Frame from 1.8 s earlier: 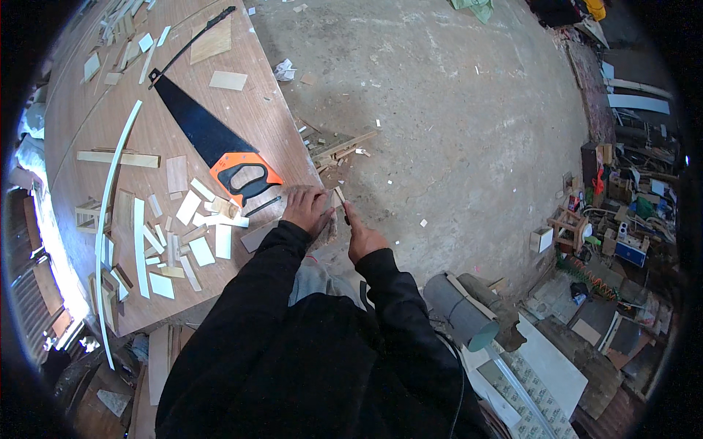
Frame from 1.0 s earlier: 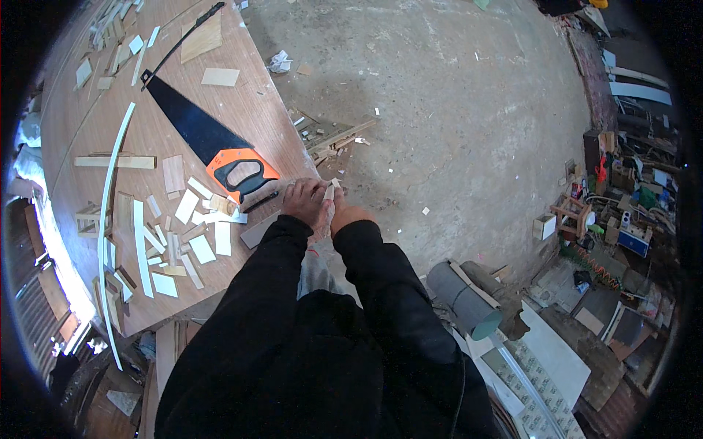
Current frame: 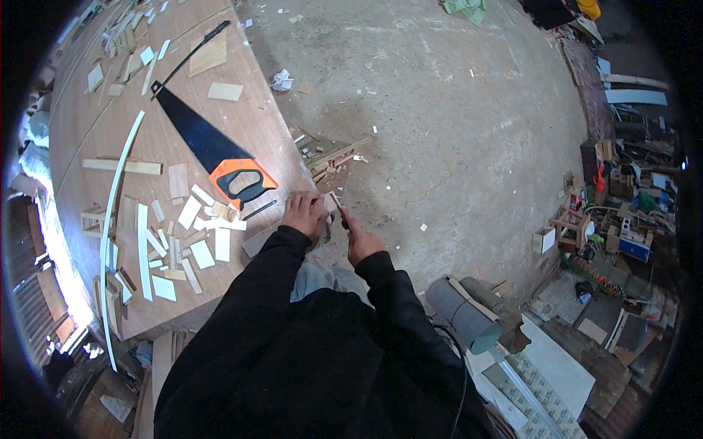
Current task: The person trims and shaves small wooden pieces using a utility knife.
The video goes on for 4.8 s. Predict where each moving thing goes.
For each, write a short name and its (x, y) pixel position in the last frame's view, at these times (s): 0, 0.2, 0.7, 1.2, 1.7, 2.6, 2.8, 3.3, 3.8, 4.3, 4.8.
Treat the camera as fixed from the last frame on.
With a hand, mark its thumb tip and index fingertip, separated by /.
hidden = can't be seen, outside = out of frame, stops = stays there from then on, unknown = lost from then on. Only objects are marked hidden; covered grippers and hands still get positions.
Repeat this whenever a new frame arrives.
red utility knife: (343, 216) (342, 213) (342, 215) (334, 211) (450, 282) (512, 278) (515, 296) (530, 302) (544, 309) (527, 308) (500, 348)
white-faced wooden strip: (327, 203) (327, 204) (328, 203) (326, 205) (325, 192) (439, 340) (451, 352) (466, 361) (481, 364) (459, 350) (476, 349)
left hand: (326, 213)/(321, 197) (326, 214)/(322, 198) (327, 213)/(323, 197) (326, 214)/(323, 198) (331, 202)/(319, 183) (458, 320)/(447, 325) (465, 334)/(452, 339) (481, 349)/(467, 351) (495, 353)/(478, 357) (473, 343)/(469, 332) (476, 367)/(475, 331)
right hand: (351, 237)/(347, 207) (351, 233)/(345, 204) (354, 240)/(345, 206) (336, 229)/(337, 201) (444, 286)/(451, 274) (481, 308)/(495, 298) (486, 328)/(498, 314) (494, 334)/(508, 321) (508, 338)/(523, 326) (517, 327)/(518, 309) (499, 355)/(510, 339)

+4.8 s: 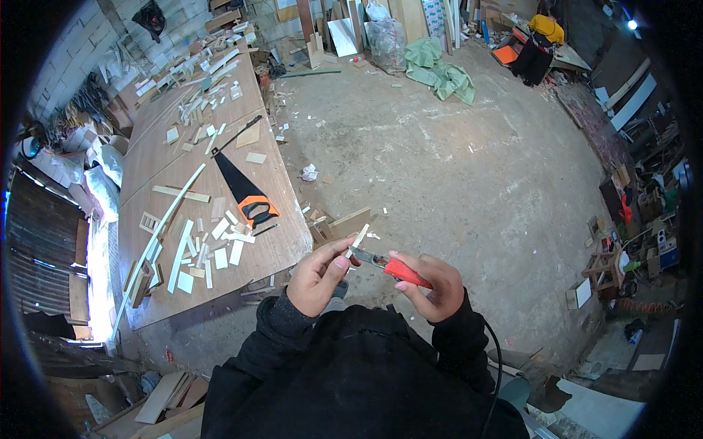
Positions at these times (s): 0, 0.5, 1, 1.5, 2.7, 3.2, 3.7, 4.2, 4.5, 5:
red utility knife: (393, 268) (379, 259) (382, 265) (396, 285) (406, 314) (403, 292) (384, 264) (374, 232) (369, 223) (356, 206)
white-faced wooden strip: (351, 250) (327, 242) (321, 248) (338, 266) (359, 303) (358, 287) (355, 253) (352, 231) (342, 215) (337, 199)
left hand: (346, 258)/(355, 242) (332, 249)/(332, 226) (333, 256)/(310, 227) (344, 276)/(324, 247) (365, 317)/(346, 286) (366, 299)/(357, 274) (355, 259)/(349, 265) (349, 234)/(341, 237) (340, 218)/(333, 218) (333, 204)/(326, 203)
right hand: (403, 284)/(398, 253) (385, 279)/(386, 247) (389, 287)/(390, 255) (406, 304)/(405, 273) (405, 328)/(407, 298) (407, 309)/(408, 279) (414, 295)/(388, 263) (392, 267)/(374, 229) (381, 254)/(370, 219) (366, 247)/(360, 207)

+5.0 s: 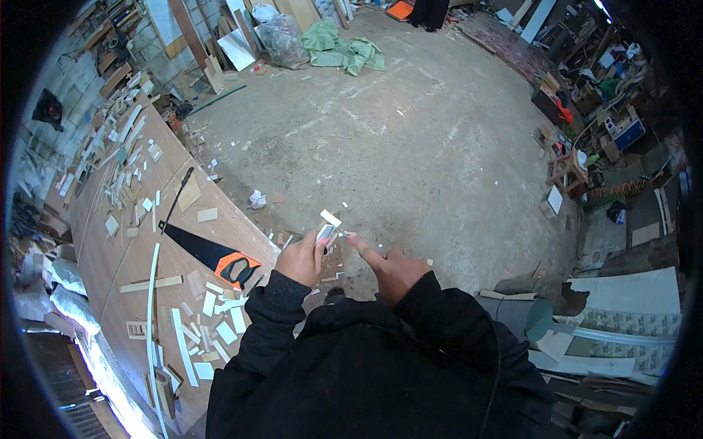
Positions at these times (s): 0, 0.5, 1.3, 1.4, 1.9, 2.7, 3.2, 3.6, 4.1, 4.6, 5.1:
red utility knife: (353, 237) (387, 227) (421, 319) (440, 337) (482, 380) (498, 360) (467, 394) (444, 402) (505, 345) (463, 357) (437, 381)
white-faced wooden strip: (324, 235) (304, 242) (355, 343) (373, 353) (445, 404) (451, 411) (404, 417) (401, 426) (393, 409) (386, 411) (372, 358)
left hand: (323, 242)/(315, 242) (306, 239)/(310, 246) (336, 310)/(366, 308) (360, 308)/(386, 324) (460, 363)/(464, 371) (471, 363)/(463, 396) (410, 367)/(421, 379) (407, 377)/(413, 391) (389, 373)/(393, 372) (377, 379)/(388, 367) (387, 355)/(385, 347)
right hand: (381, 272)/(358, 237) (400, 253)/(396, 225) (427, 337)/(434, 299) (445, 350)/(456, 317) (483, 384)/(496, 369) (508, 351)/(529, 336) (473, 396)/(485, 378) (453, 401)/(455, 396) (511, 353)/(524, 328) (466, 368)/(471, 344) (452, 391)/(450, 361)

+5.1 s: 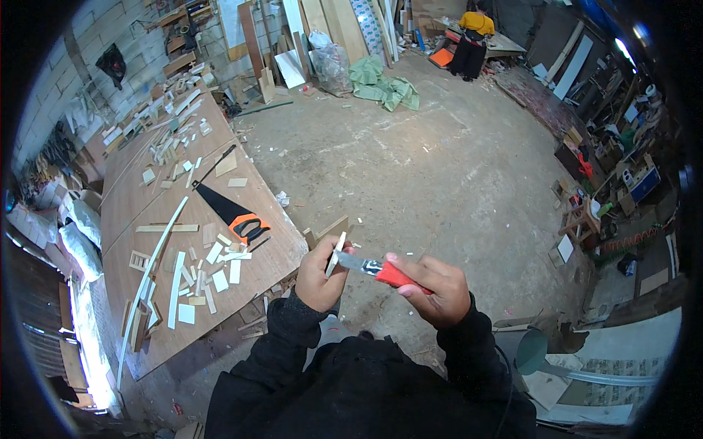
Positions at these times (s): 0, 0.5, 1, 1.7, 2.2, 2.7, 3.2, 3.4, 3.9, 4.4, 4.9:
red utility knife: (384, 272) (375, 223) (396, 164) (313, 149) (339, 145) (358, 131) (332, 138) (324, 145) (359, 195) (496, 260) (430, 296)
white-faced wooden strip: (335, 256) (343, 215) (331, 166) (309, 162) (304, 150) (290, 172) (289, 178) (292, 186) (317, 225) (299, 286) (335, 297)
left hand: (349, 255)/(349, 248) (355, 216)/(356, 206) (345, 165)/(350, 179) (279, 139)/(320, 144) (283, 136)/(317, 142) (267, 138)/(308, 164) (272, 150)/(309, 165) (275, 156)/(312, 172) (279, 184)/(331, 203) (254, 255)/(294, 246) (272, 259)/(296, 252)
right hand: (399, 289)/(398, 255) (390, 241)/(387, 212) (401, 179)/(406, 155) (320, 172)/(324, 136) (349, 155)/(357, 134) (327, 154)/(337, 138) (310, 156)/(318, 150) (314, 163)/(317, 153) (351, 215)/(353, 200) (476, 273)/(479, 258) (416, 319)/(416, 300)

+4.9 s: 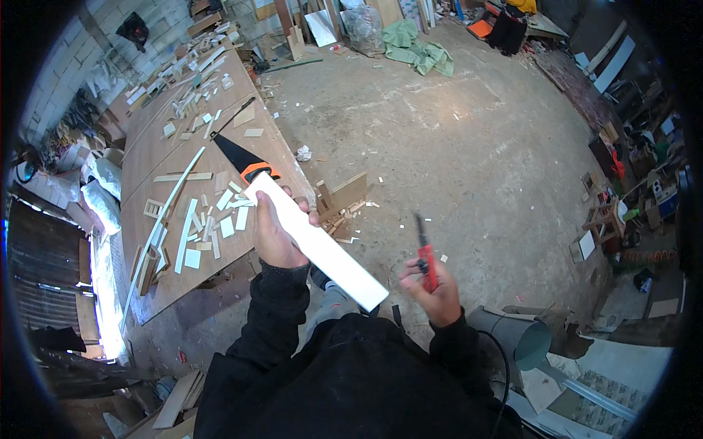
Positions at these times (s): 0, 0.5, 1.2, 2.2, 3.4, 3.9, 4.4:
red utility knife: (425, 257) (380, 272) (372, 228) (315, 175) (327, 164) (379, 205) (311, 221)
white-faced wooden strip: (315, 241) (311, 252) (304, 234) (253, 151) (284, 160) (305, 194) (279, 218)
left hand: (252, 195)/(280, 190) (247, 234)/(270, 212) (243, 241)/(255, 233) (219, 137)/(231, 132) (292, 163)/(295, 147) (310, 192)/(304, 183) (298, 207)/(292, 209)
right hand: (404, 280)/(409, 259) (368, 302)/(378, 265) (362, 255)/(369, 228) (312, 176)/(312, 163) (330, 179)/(328, 175) (387, 224)/(377, 208) (329, 243)/(320, 206)

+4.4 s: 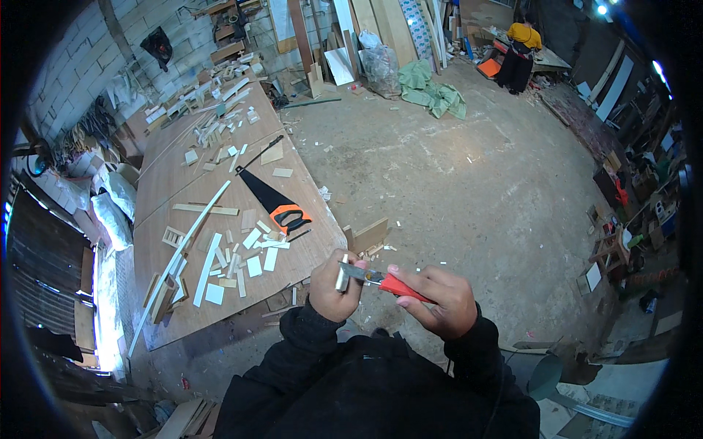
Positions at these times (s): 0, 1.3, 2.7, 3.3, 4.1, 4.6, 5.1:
red utility knife: (386, 282) (366, 294) (433, 271) (394, 318) (411, 323) (407, 327) (399, 321)
white-faced wooden strip: (344, 274) (333, 279) (332, 287) (344, 309) (360, 301) (361, 313) (337, 312)
left hand: (363, 265)/(356, 266) (354, 268)/(347, 278) (344, 285)/(351, 278) (273, 272)/(316, 275) (307, 266)/(320, 264) (315, 278)/(328, 285) (285, 282)/(298, 282)
right hand: (401, 300)/(396, 270) (382, 315)/(378, 279) (429, 285)/(431, 258) (379, 328)/(390, 317) (413, 328)/(416, 321) (396, 334)/(407, 329) (378, 330)/(396, 325)

